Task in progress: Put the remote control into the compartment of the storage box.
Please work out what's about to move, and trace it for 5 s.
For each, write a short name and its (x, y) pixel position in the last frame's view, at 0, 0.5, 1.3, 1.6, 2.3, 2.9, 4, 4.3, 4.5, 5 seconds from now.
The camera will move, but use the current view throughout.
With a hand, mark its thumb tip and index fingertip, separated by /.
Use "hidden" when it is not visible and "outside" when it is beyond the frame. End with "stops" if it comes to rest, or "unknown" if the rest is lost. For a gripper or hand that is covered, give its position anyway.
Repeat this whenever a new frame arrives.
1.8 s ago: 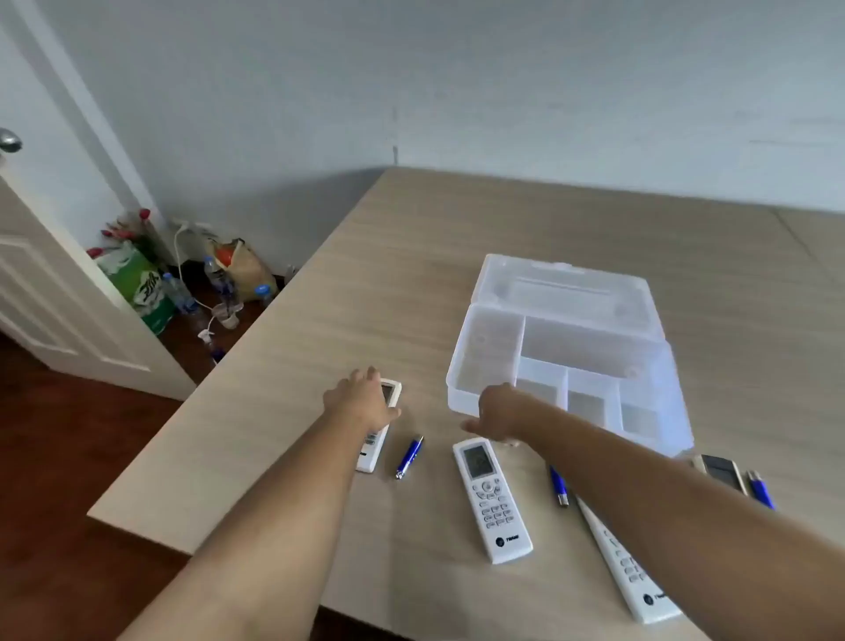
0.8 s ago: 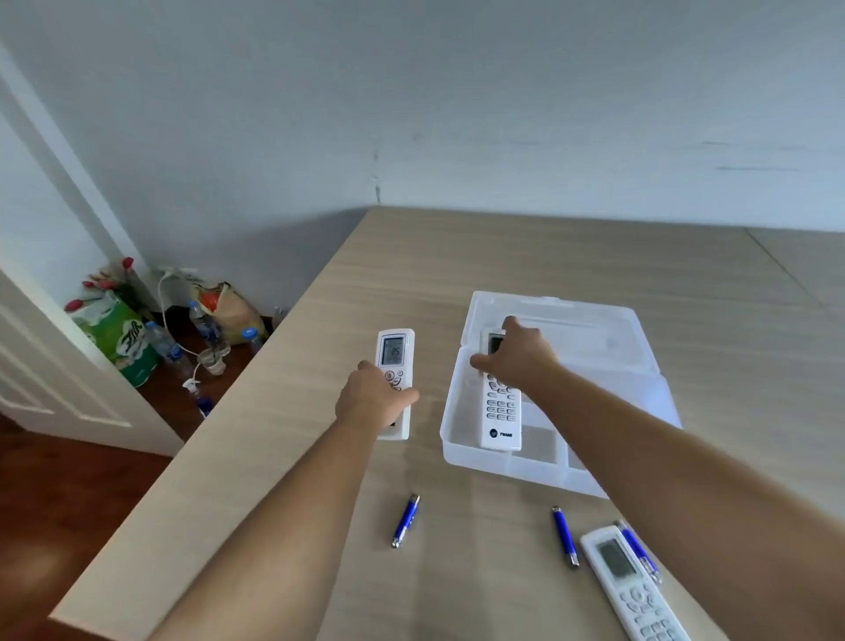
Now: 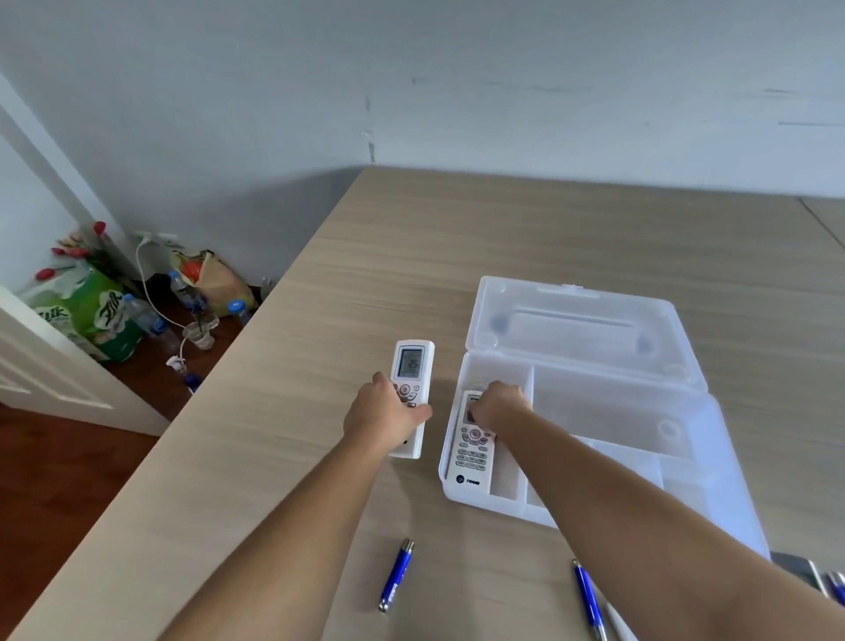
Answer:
white remote control: (411, 398) (490, 402) (485, 423) (482, 423) (479, 448) stops
white remote control: (473, 441) (474, 470) hidden hidden hidden hidden hidden hidden hidden hidden
white remote control: (621, 625) (621, 625) (621, 625) (621, 625) (621, 625) outside (571, 519) (463, 438) (453, 415) (492, 412)
black and gold remote control: (799, 572) (799, 572) (799, 572) (799, 572) (799, 572) outside (792, 480) (647, 430) (611, 407) (591, 400)
left hand: (427, 407)/(393, 392) (516, 410)/(485, 402) (486, 440)/(479, 435) (480, 440)/(476, 414) (657, 459)/(634, 438) outside (597, 546)/(617, 528) (483, 449)/(461, 439) (450, 422)/(446, 413) (505, 370)/(506, 374)
right hand: (477, 410)/(487, 408) (546, 387)/(536, 383) (521, 424)/(525, 392) (521, 424)/(525, 393) (684, 407)/(667, 408) (805, 637)/outside (789, 441)/(757, 453) (643, 392)/(623, 410) (604, 369)/(587, 388) (584, 367)/(570, 384)

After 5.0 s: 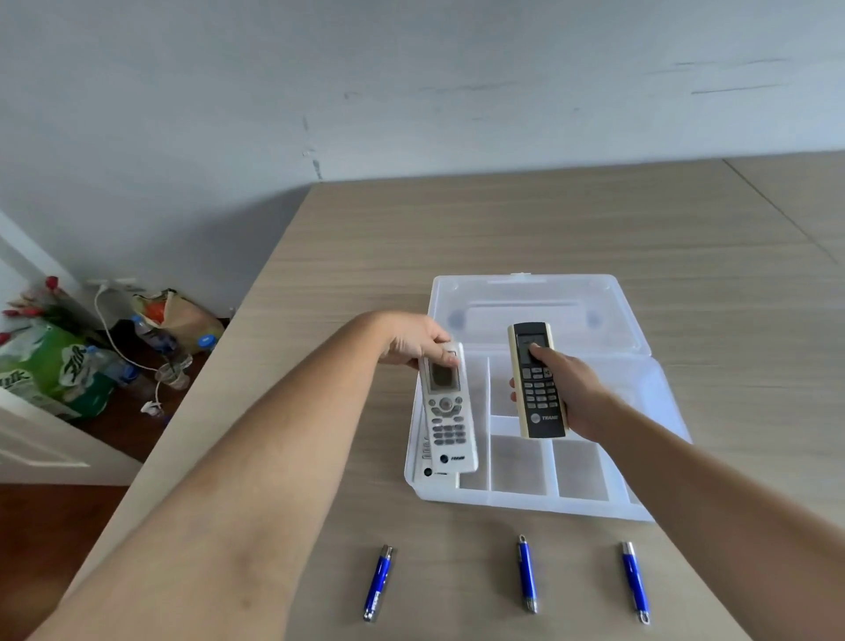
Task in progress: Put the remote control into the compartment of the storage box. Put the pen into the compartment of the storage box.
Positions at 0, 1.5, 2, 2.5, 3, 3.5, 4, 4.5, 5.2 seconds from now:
white remote control: (448, 407) (440, 435) stops
black and gold remote control: (537, 381) (474, 434) stops
blue pen: (379, 583) (379, 583) (379, 583) (379, 583) (382, 564) (441, 423) (598, 430) (616, 428) hidden
blue pen: (527, 574) (527, 574) (527, 574) (527, 574) (528, 575) (582, 453) (647, 454) (670, 483) (670, 483)
left hand: (454, 365)/(455, 368) (456, 425)/(444, 372) (457, 427)/(445, 370) (386, 402)/(401, 403) (391, 561)/(369, 564) (446, 420)/(435, 431) (598, 415)/(585, 411) (622, 416)/(612, 419) (654, 459)/(657, 460)
right hand: (528, 350)/(519, 368) (468, 402)/(471, 387) (469, 411)/(475, 388) (513, 374)/(506, 383) (530, 567)/(552, 589) (575, 461)/(586, 472) (662, 457)/(640, 435) (677, 453)/(671, 459) (717, 500)/(714, 504)

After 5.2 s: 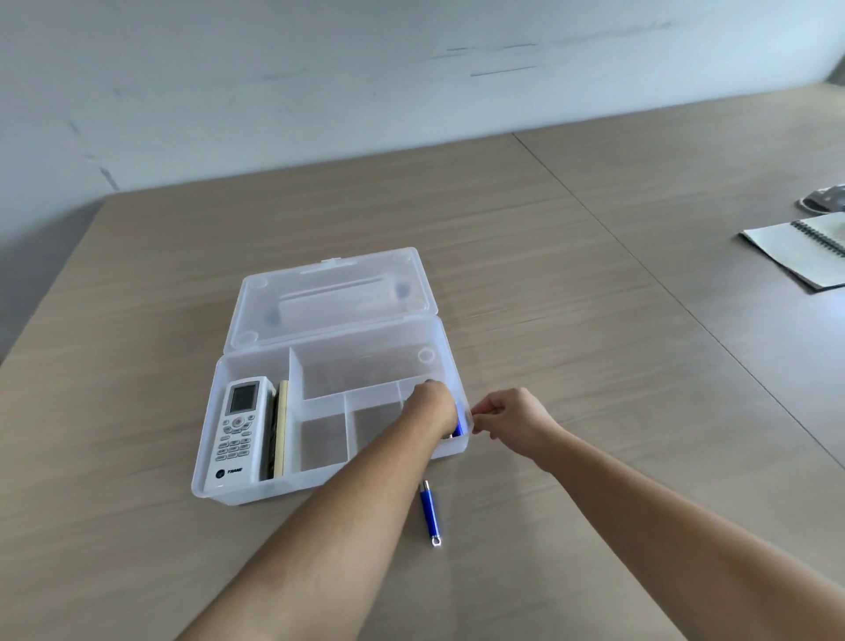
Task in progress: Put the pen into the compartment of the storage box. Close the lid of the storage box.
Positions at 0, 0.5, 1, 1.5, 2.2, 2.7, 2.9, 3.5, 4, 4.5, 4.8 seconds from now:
blue pen: (429, 514) (429, 514) (436, 481) (444, 445) (372, 402) (412, 394) (423, 424) stops
blue pen: hidden hidden (546, 431) (506, 385) (432, 417) (435, 424) stops
left hand: (442, 403)/(450, 403) (424, 417)/(432, 422) (437, 491)/(415, 501) (446, 438)/(437, 451) (370, 388)/(370, 400) (407, 372)/(407, 370) (414, 392)/(422, 392) unknown
right hand: (478, 423)/(472, 427) (512, 403)/(496, 402) (552, 447)/(546, 436) (498, 384)/(495, 356) (444, 415)/(432, 415) (464, 378)/(440, 378) (486, 373)/(464, 377) (472, 399)/(466, 390) (474, 357)/(469, 366) (426, 309)/(429, 321) (421, 304)/(430, 310)

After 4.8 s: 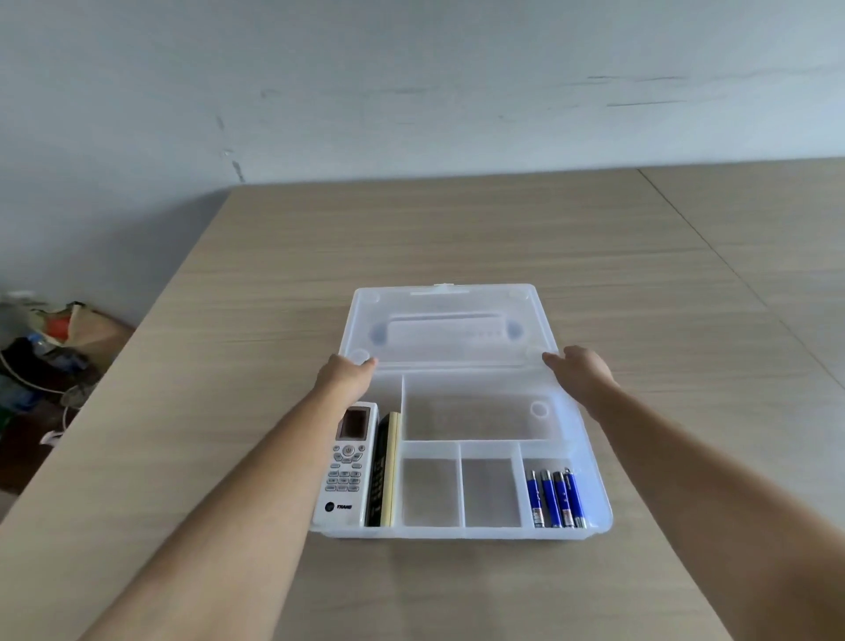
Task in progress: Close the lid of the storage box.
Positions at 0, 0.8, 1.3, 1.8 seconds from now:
clear plastic storage box lid: (446, 326) (450, 312) (455, 436) (453, 444)
left hand: (373, 357)/(341, 364) (295, 287)/(327, 306) (371, 466)/(341, 428) (453, 552)/(422, 472)
right hand: (546, 354)/(553, 362) (597, 284)/(566, 292) (574, 432)/(568, 421) (485, 568)/(494, 482)

